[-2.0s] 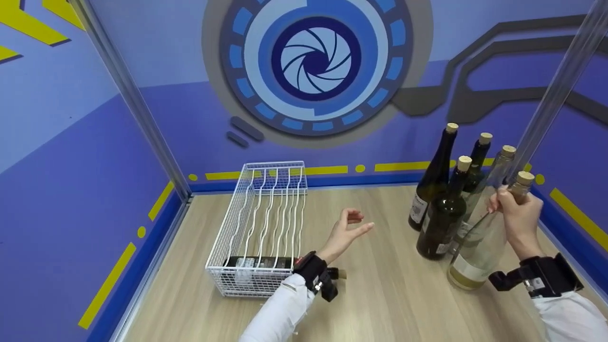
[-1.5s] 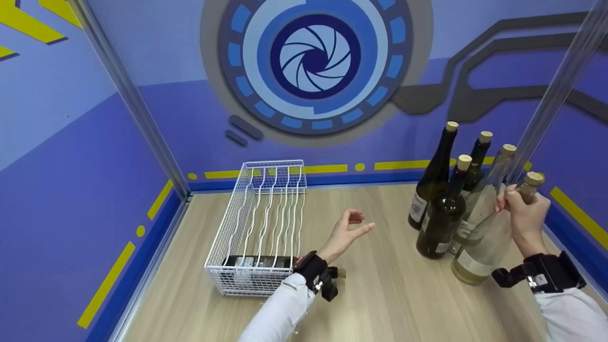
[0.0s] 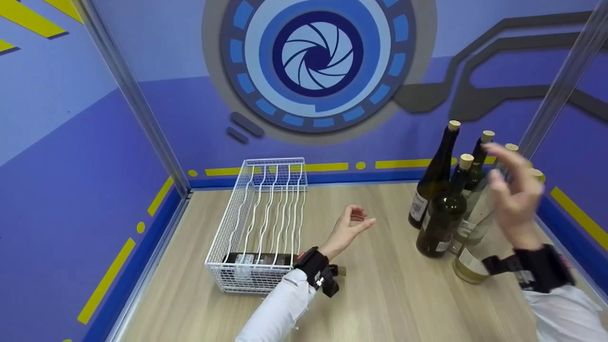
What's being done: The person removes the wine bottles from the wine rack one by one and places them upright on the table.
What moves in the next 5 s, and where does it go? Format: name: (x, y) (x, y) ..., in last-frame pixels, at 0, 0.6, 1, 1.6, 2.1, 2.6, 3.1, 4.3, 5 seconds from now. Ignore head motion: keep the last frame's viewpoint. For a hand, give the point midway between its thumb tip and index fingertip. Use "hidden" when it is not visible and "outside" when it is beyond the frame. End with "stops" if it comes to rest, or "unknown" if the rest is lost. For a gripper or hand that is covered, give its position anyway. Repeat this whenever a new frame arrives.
dark green wine bottle with brown and white label: (271, 263) (271, 263) (271, 263) (271, 263) (271, 263) (271, 263) (271, 263) (278, 267) (297, 263)
left hand: (370, 219) (349, 199) (319, 184) (250, 197) (234, 225) unknown
right hand: (492, 165) (368, 213) (355, 226) (350, 233) (347, 236) (338, 240) (318, 256) (318, 276) (337, 272)

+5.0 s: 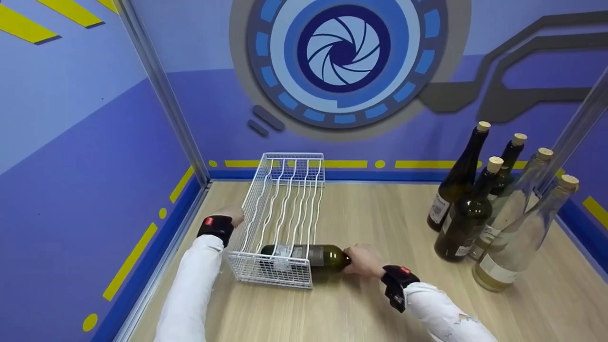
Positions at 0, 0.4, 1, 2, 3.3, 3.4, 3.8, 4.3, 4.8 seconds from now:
dark green wine bottle with brown and white label: (313, 257) (329, 253) (354, 245) (379, 228) stops
left hand: (242, 223) (241, 224) (240, 223) (240, 222) (319, 181) (337, 186) (382, 219) (393, 227) (392, 232)
right hand: (351, 269) (369, 263) (395, 253) (418, 216) (422, 211) (422, 211) (422, 209) (421, 209) (416, 212)

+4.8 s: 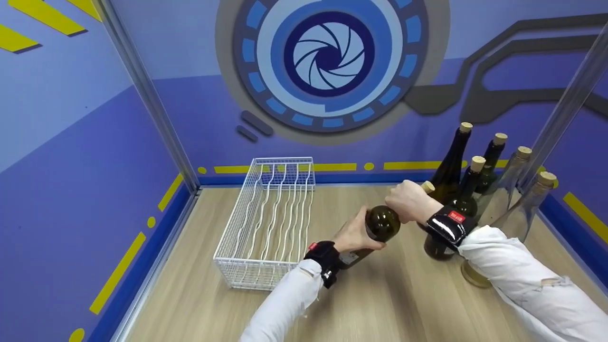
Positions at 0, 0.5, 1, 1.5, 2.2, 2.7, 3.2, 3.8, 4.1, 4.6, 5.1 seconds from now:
dark green wine bottle with brown and white label: (374, 230) (374, 229) (370, 226) (363, 220) (364, 223) (366, 225) (369, 227) (370, 228) (371, 228) (375, 226) (394, 231)
left hand: (383, 233) (381, 232) (378, 226) (370, 214) (368, 215) (371, 218) (375, 219) (376, 222) (378, 222) (375, 217) (361, 212)
right hand: (405, 212) (403, 212) (365, 209) (374, 167) (384, 164) (372, 168) (359, 172) (364, 183) (366, 184) (371, 183) (394, 187)

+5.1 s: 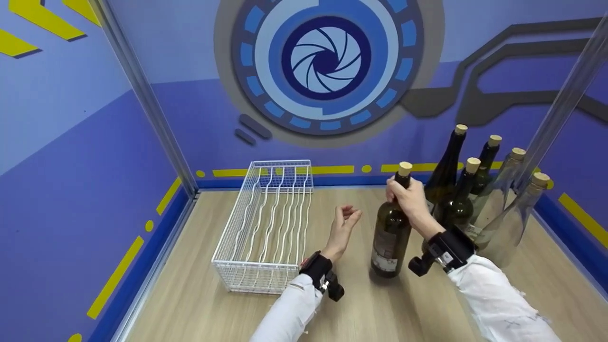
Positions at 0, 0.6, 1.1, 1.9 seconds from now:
dark green wine bottle with brown and white label: (391, 233) (434, 239) (453, 245) (459, 248)
right hand: (391, 189) (439, 198) (461, 204) (469, 208)

